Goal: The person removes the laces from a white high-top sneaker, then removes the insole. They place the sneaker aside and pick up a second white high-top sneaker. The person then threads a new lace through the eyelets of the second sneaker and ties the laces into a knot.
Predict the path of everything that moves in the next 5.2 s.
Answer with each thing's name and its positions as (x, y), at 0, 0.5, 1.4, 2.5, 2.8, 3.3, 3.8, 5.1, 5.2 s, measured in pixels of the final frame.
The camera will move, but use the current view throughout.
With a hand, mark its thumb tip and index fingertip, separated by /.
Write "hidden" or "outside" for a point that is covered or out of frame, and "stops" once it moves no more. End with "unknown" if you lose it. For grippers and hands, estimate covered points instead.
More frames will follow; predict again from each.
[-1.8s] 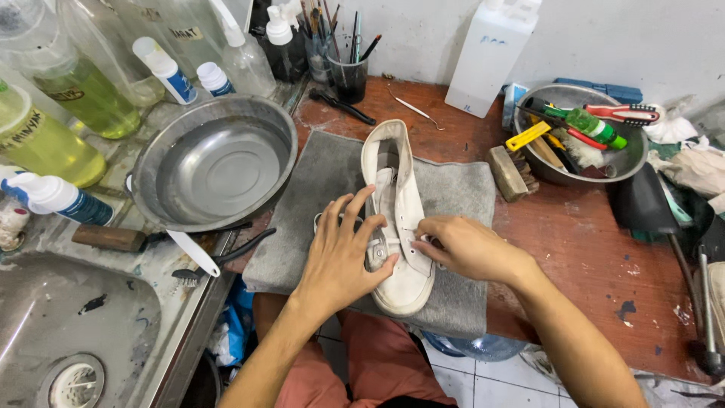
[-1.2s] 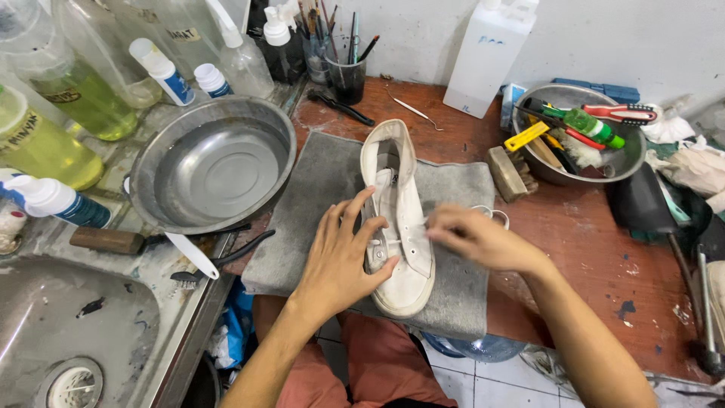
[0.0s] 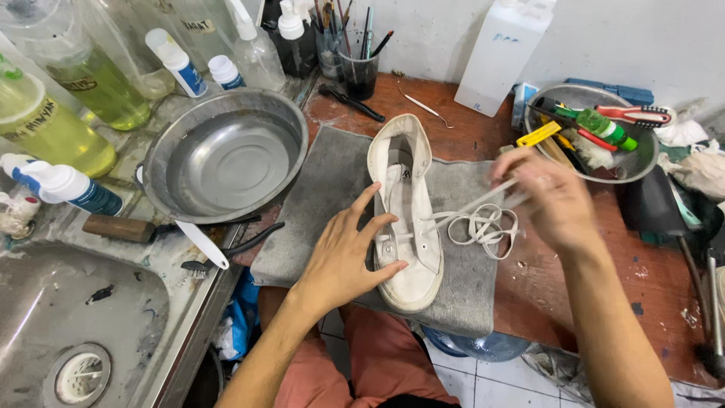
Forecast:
white shoelace: (483, 219) (460, 228) (488, 237) (550, 250) (579, 267) (606, 237) (613, 241) stops
left hand: (403, 266)/(395, 220) (404, 268)/(398, 222) (463, 248)/(490, 209) (564, 224)/(583, 211) (581, 250)/(590, 246) (437, 189)/(443, 138) (409, 187)/(400, 180) (397, 200)/(426, 198) (398, 199)/(425, 200)
right hand: (510, 172)/(504, 192) (446, 272)/(443, 209) (477, 248)/(481, 239) (590, 243)/(574, 201) (582, 218)/(581, 245) (586, 217)/(592, 221) (422, 229)/(441, 219) (441, 267)/(462, 263) (435, 266)/(457, 264)

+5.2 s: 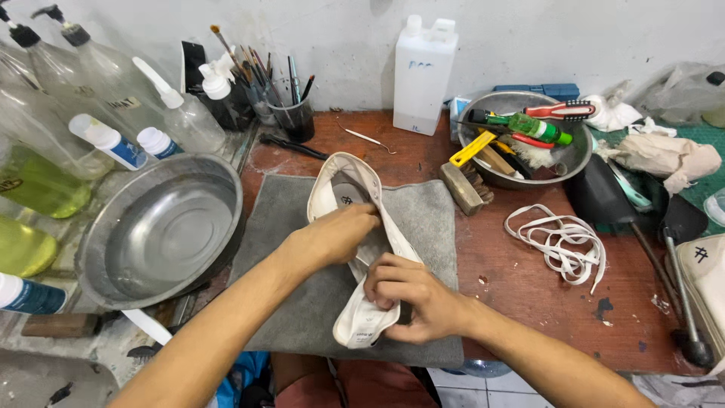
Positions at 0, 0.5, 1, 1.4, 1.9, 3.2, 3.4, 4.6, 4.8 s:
white high-top sneaker: (362, 244) (367, 245) (364, 243) (364, 243) (368, 244) (365, 216) (372, 215) (333, 196) (335, 196)
left hand: (349, 238)/(376, 233) (360, 227)/(372, 224) (354, 229)/(364, 229) (345, 229)/(351, 229) (347, 206)/(350, 203) (336, 197)/(352, 206) (348, 202)/(369, 190) (259, 138)/(296, 109) (270, 140)/(301, 111)
right hand: (372, 315)/(394, 308) (375, 310)/(397, 305) (379, 309)/(399, 304) (378, 308)/(398, 303) (375, 313)/(398, 304) (391, 247)/(387, 204) (393, 262)/(399, 223) (382, 304)/(375, 240) (374, 317)/(376, 218)

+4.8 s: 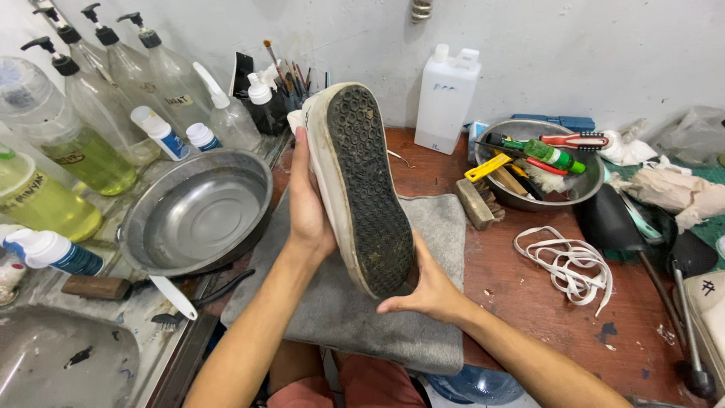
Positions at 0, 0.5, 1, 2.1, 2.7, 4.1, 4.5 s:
white high-top sneaker: (358, 193) (381, 182) (346, 197) (367, 204) stops
white high-top sneaker: (708, 323) (708, 323) (708, 323) outside (631, 382) (422, 291) (422, 288)
white shoelace: hidden hidden outside outside outside (432, 278) (429, 265)
left hand: (315, 128)/(339, 113) (382, 157)/(347, 122) (380, 161)/(382, 121) (530, 357)/(564, 328) (532, 406)/(559, 348) (419, 256)/(431, 247) (399, 257)/(413, 241)
right hand: (381, 308)/(392, 219) (382, 307)/(389, 233) (531, 302)/(536, 257) outside (674, 390)/(691, 380) (443, 266)/(439, 246) (442, 253)/(440, 247)

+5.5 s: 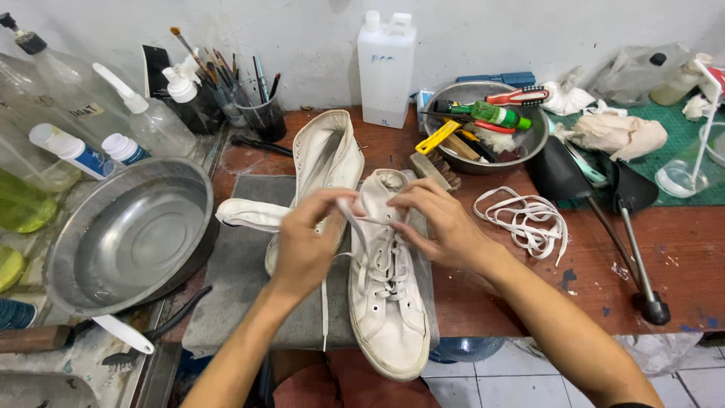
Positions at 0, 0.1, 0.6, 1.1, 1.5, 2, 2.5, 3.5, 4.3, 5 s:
white shoelace: (374, 249) (370, 244) (382, 260) (398, 237) (388, 252) (407, 237) (388, 266) (379, 261) (384, 265) (390, 243)
left hand: (342, 205)/(358, 197) (315, 191)/(330, 182) (357, 227)/(400, 195) (354, 232)/(365, 227) (352, 231)/(364, 226) (349, 232)/(361, 229) (389, 244)/(383, 244) (357, 254)/(358, 254) (370, 234)/(398, 206) (366, 232)/(367, 230)
right hand: (392, 222)/(391, 209) (392, 223)/(395, 216) (388, 241)/(382, 224) (473, 174)/(472, 188) (398, 240)/(403, 220) (531, 135)/(531, 143) (396, 241)/(397, 230) (391, 241)/(395, 234) (400, 231)/(398, 230) (464, 176)/(456, 188)

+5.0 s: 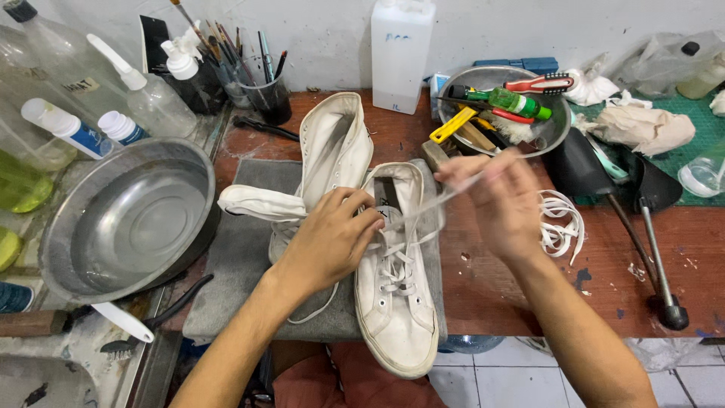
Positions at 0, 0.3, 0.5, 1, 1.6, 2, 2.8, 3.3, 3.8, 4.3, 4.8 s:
white shoelace: (403, 240) (400, 249) (405, 245) (400, 268) (386, 261) (397, 256) (378, 264) (342, 258) (389, 263) stops
left hand: (377, 226)/(377, 224) (377, 225)/(374, 225) (376, 225)/(372, 225) (383, 246)/(389, 246) (370, 247)/(366, 260) (390, 253)/(394, 254) (352, 259)/(358, 255) (285, 192)/(279, 180) (385, 234)/(388, 224) (376, 242)/(393, 220) (387, 229)/(380, 231)
right hand: (488, 171)/(478, 184) (420, 238)/(423, 214) (453, 197)/(463, 213) (404, 247)/(390, 218) (402, 248)/(405, 245) (403, 248)/(396, 232) (394, 257)/(398, 249) (398, 254)/(397, 251) (395, 248)/(398, 243) (406, 223)/(407, 224) (386, 246)/(385, 219)

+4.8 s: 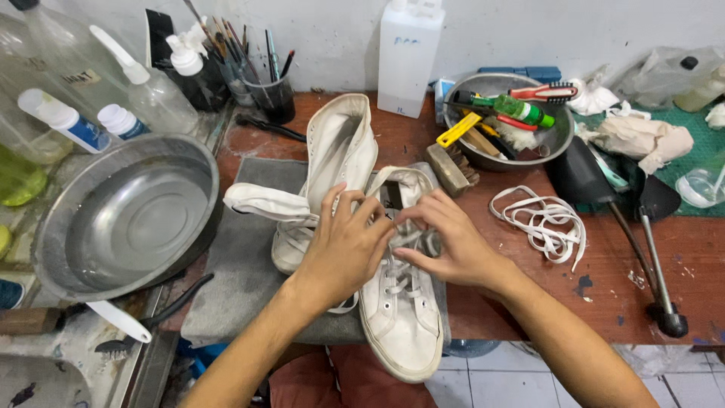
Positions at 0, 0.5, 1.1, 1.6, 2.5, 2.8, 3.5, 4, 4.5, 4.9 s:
white shoelace: (399, 266) (409, 250) (408, 257) (424, 247) (410, 255) (417, 252) (410, 248) (409, 268) (379, 268) (395, 286)
left hand: (394, 232)/(386, 233) (392, 249)/(384, 244) (390, 244)/(384, 243) (386, 242)/(384, 242) (383, 240)/(381, 239) (380, 242)/(380, 240) (354, 236)/(374, 227) (370, 246)/(370, 215) (345, 251)/(351, 204) (377, 275)/(398, 253)
right hand: (393, 249)/(393, 222) (497, 168)/(496, 171) (427, 218)/(430, 220) (498, 178)/(487, 199) (457, 183)/(450, 205) (520, 168)/(510, 170) (470, 179)/(467, 196) (456, 187)/(468, 173) (402, 233)/(407, 239) (394, 271)/(406, 263)

